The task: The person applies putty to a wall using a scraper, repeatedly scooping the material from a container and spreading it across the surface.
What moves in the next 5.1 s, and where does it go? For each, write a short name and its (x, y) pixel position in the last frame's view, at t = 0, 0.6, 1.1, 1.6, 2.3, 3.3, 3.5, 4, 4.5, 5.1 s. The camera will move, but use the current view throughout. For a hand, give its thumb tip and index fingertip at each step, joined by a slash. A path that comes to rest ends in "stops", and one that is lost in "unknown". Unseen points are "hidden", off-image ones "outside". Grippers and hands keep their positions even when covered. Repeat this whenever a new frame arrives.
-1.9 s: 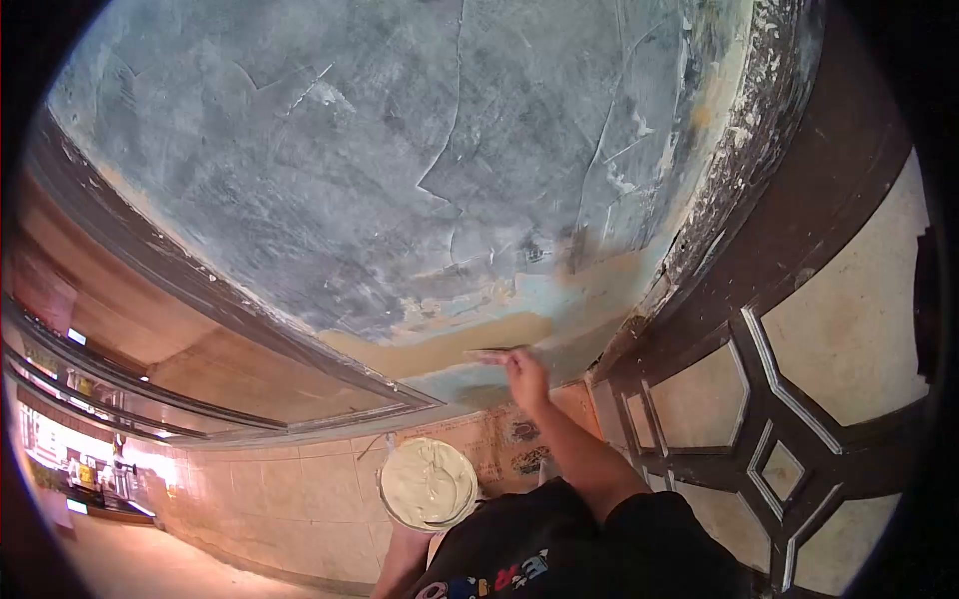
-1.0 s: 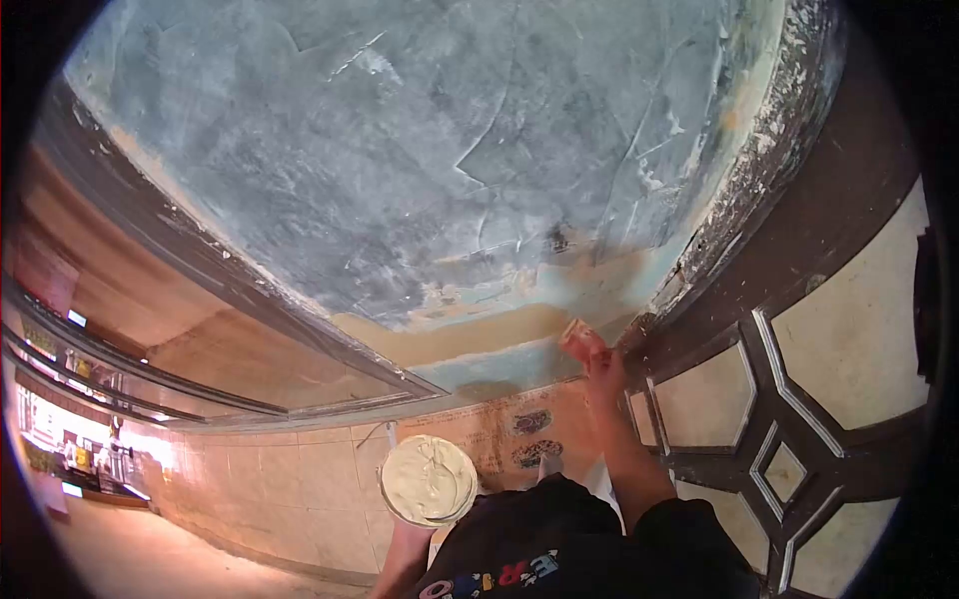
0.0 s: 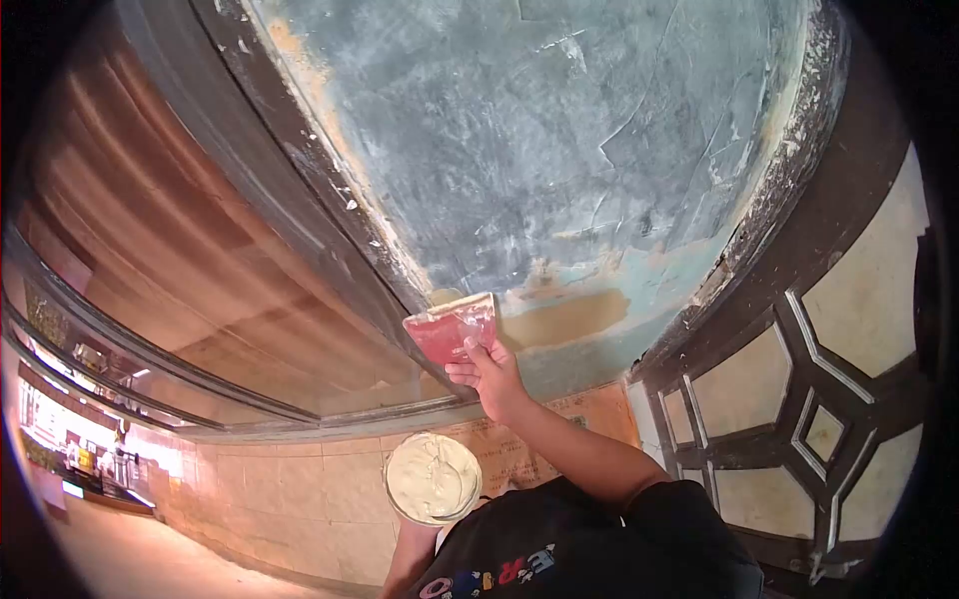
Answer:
round container of cream putty: (432, 479) (401, 483) (403, 484) (427, 473) (520, 426) (578, 406) (568, 411) (529, 417) (471, 440) (424, 458)
red plastic putty scraper: (453, 329) (493, 384) (514, 376) (592, 345) (610, 340) (618, 327) (594, 331) (534, 337) (526, 328) (460, 281)
left hand: (401, 470)/(425, 448) (411, 495)/(399, 457) (364, 481)/(398, 458) (404, 468)/(423, 447) (467, 408)/(511, 383) (513, 414)/(564, 365) (496, 429)/(545, 371) (442, 438)/(491, 376) (407, 445)/(453, 403) (373, 469)/(405, 428)
right hand: (470, 341)/(463, 337) (504, 384)/(497, 388) (516, 376)/(520, 371) (597, 343)/(603, 344) (620, 338)/(625, 320) (638, 318)/(637, 302) (621, 324)/(614, 319) (567, 355)/(559, 354) (543, 330)/(549, 327) (486, 284)/(491, 271)

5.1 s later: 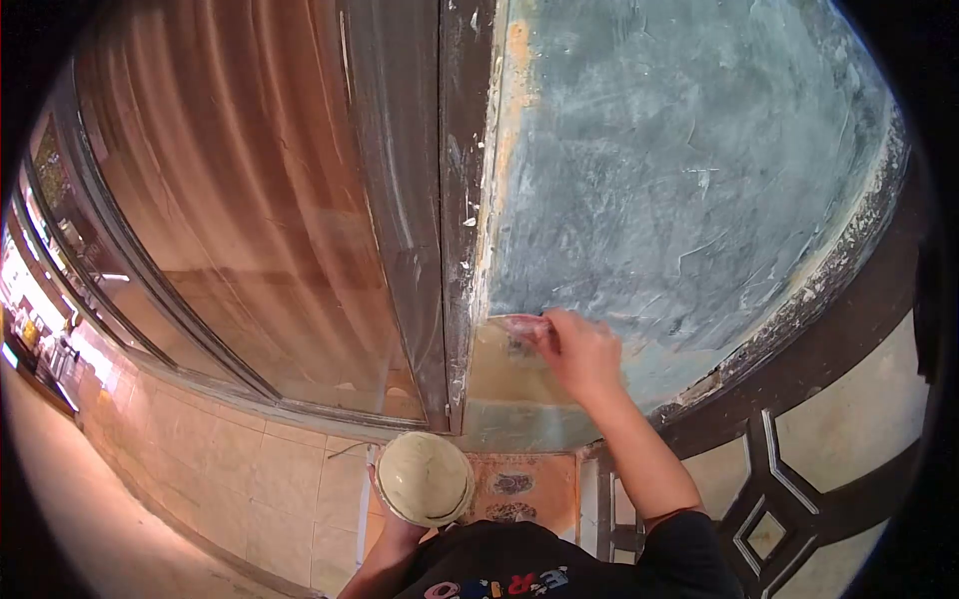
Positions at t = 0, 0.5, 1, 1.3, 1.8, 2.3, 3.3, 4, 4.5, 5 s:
round container of cream putty: (424, 478) (409, 471) (406, 472) (405, 475) (405, 479) (408, 480) (417, 480) stops
red plastic putty scraper: (521, 325) (504, 346) (502, 314) (503, 308) (485, 357) (501, 364) (516, 333) (519, 340) (528, 317) (530, 355)
left hand: (369, 476)/(412, 444) (371, 457)/(402, 435) (355, 454)/(402, 437) (355, 458)/(404, 441) (354, 460)/(405, 443) (356, 461)/(407, 445) (371, 458)/(418, 445) (387, 470)/(416, 451) (423, 487)/(420, 454) (371, 467)/(414, 454)
right hand: (544, 336)/(553, 326) (522, 352)/(515, 343) (523, 339)/(517, 331) (526, 334)/(522, 324) (513, 362)/(505, 353) (526, 373)/(517, 364) (543, 349)/(541, 343) (543, 361)/(539, 354) (544, 352)/(542, 342) (551, 373)/(547, 365)

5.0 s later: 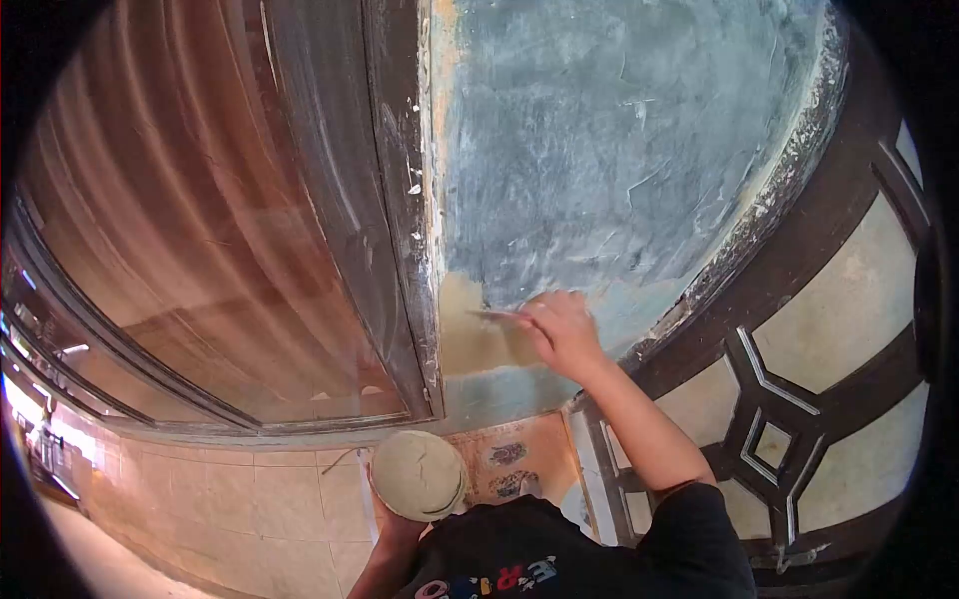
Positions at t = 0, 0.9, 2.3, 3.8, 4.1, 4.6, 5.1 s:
round container of cream putty: (418, 475) (419, 481) hidden hidden hidden (591, 418) (581, 414)
red plastic putty scraper: (499, 316) (526, 240) (455, 372) (588, 355) (609, 363) (617, 353) (636, 338)
left hand: (369, 469)/(406, 444) (428, 488)/(410, 450) unknown
right hand: (524, 329)/(518, 322) (546, 262)/(550, 257) (472, 371)/(474, 370) (603, 355)/(607, 357) (620, 358)/(617, 361) (634, 351)/(631, 345) (654, 364)/(656, 351)

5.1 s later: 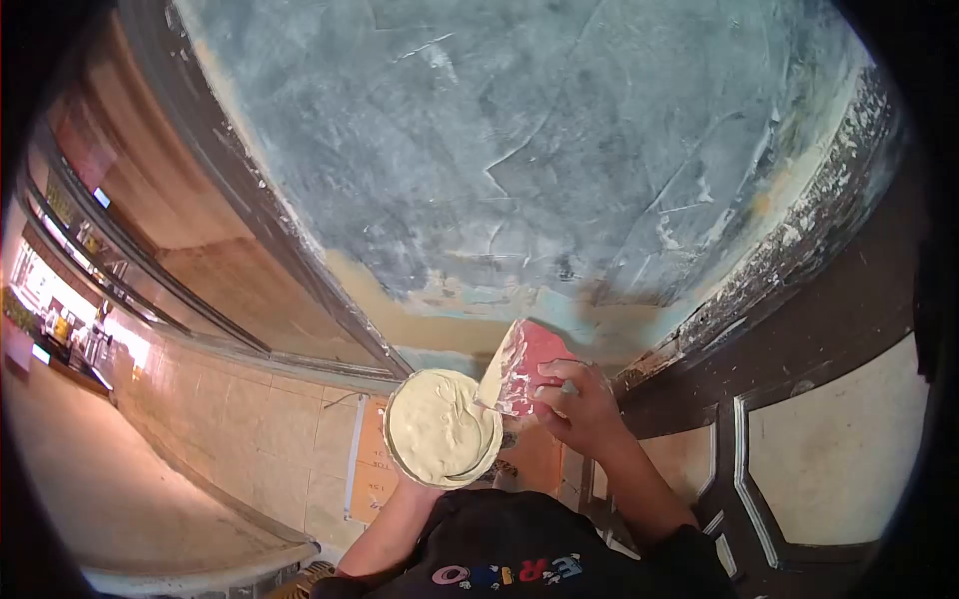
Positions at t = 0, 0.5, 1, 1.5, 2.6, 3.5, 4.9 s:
round container of cream putty: (442, 428) (434, 440) (447, 454) (445, 454) (394, 418) (400, 418) hidden
red plastic putty scraper: (523, 370) (511, 400) (523, 392) (515, 414) (438, 361) (395, 347) (472, 371)
left hand: (386, 414)/(443, 389) (373, 420)/(439, 397) (387, 426)/(445, 411) (386, 426)/(444, 411) (327, 386)/(396, 366) (346, 372)/(403, 362) unknown
right hand: (542, 410)/(540, 395) (534, 395)/(538, 374) (520, 366)/(529, 352) (509, 389)/(518, 376) (461, 404)/(454, 407) (418, 391)/(410, 384) (473, 368)/(491, 343)

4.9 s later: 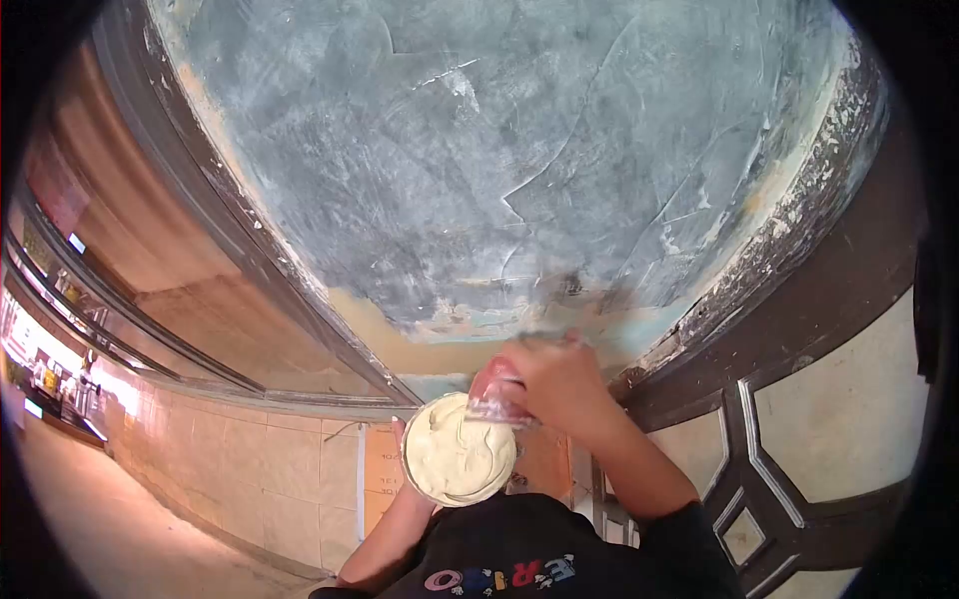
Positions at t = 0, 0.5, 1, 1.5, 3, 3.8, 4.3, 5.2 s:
red plastic putty scraper: (499, 395) (505, 397) (531, 391) (552, 433) (521, 385) (547, 403) (591, 390) (543, 411)
right hand: (499, 393)/(514, 366) (505, 392)/(519, 361) (550, 388)/(557, 371) (566, 428)/(565, 424) (526, 393)/(530, 390) (560, 406)/(565, 410) (597, 393)/(601, 391) (557, 410)/(562, 410)

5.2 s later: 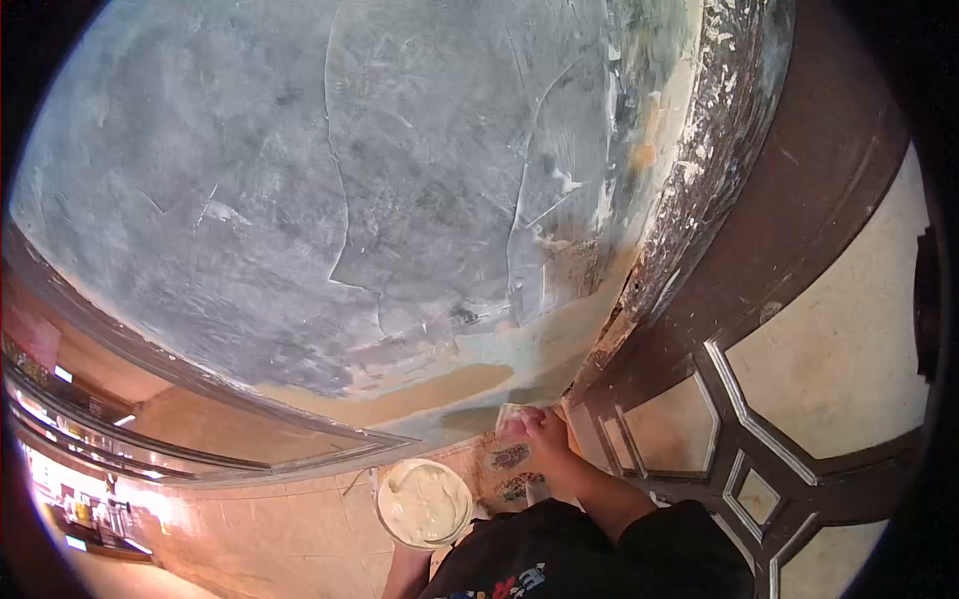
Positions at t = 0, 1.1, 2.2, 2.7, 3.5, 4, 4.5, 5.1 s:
round container of cream putty: hidden hidden hidden hidden (329, 559) (315, 546) (300, 533) (302, 537)
red plastic putty scraper: (515, 421) (506, 431) (429, 430) (345, 426) (213, 398) (316, 461) (291, 512) (279, 515)
right hand: (528, 416)/(535, 414) (514, 430)/(515, 431) (428, 429)/(440, 422) (349, 432)/(347, 429) (231, 412)/(228, 406) (323, 468)/(324, 459) (316, 517)/(306, 510) (301, 528)/(283, 519)

